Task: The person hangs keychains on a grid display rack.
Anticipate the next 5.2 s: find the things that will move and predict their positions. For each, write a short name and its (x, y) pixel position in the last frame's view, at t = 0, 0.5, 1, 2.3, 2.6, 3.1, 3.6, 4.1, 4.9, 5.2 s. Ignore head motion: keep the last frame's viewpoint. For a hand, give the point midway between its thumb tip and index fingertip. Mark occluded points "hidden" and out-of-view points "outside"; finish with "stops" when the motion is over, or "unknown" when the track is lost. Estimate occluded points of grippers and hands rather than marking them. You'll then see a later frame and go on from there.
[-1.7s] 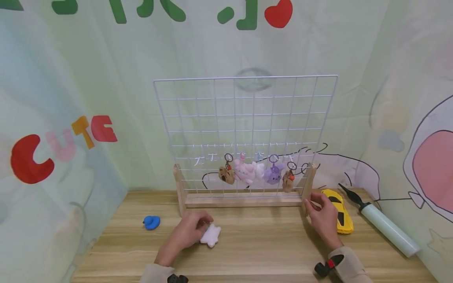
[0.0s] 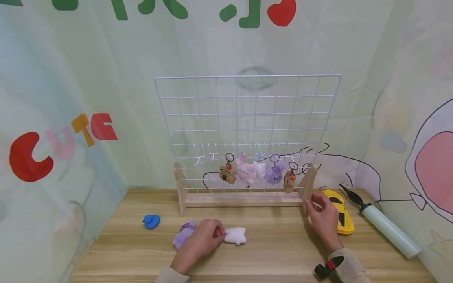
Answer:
white star plush keychain: (236, 235) (234, 230) (229, 226) (229, 179) (225, 182) (224, 181) (221, 180) (220, 178) (214, 174) (214, 174)
left hand: (215, 235) (218, 225) (215, 217) (213, 170) (213, 166) (210, 162) (206, 159) (208, 160) (201, 168) (192, 185)

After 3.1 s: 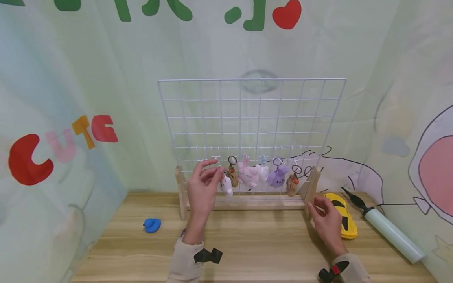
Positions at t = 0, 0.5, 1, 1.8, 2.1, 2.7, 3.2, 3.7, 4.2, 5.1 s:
white star plush keychain: (226, 184) (223, 183) (222, 181) (216, 177) stops
purple star plush keychain: (192, 240) (192, 240) (192, 240) (192, 240) (192, 240) (194, 241) (193, 242) (195, 242) (195, 243) (209, 211)
left hand: (213, 165) (208, 162) (210, 163) (203, 171) (194, 188) (187, 225) (187, 225) (188, 226) (188, 228) (195, 201)

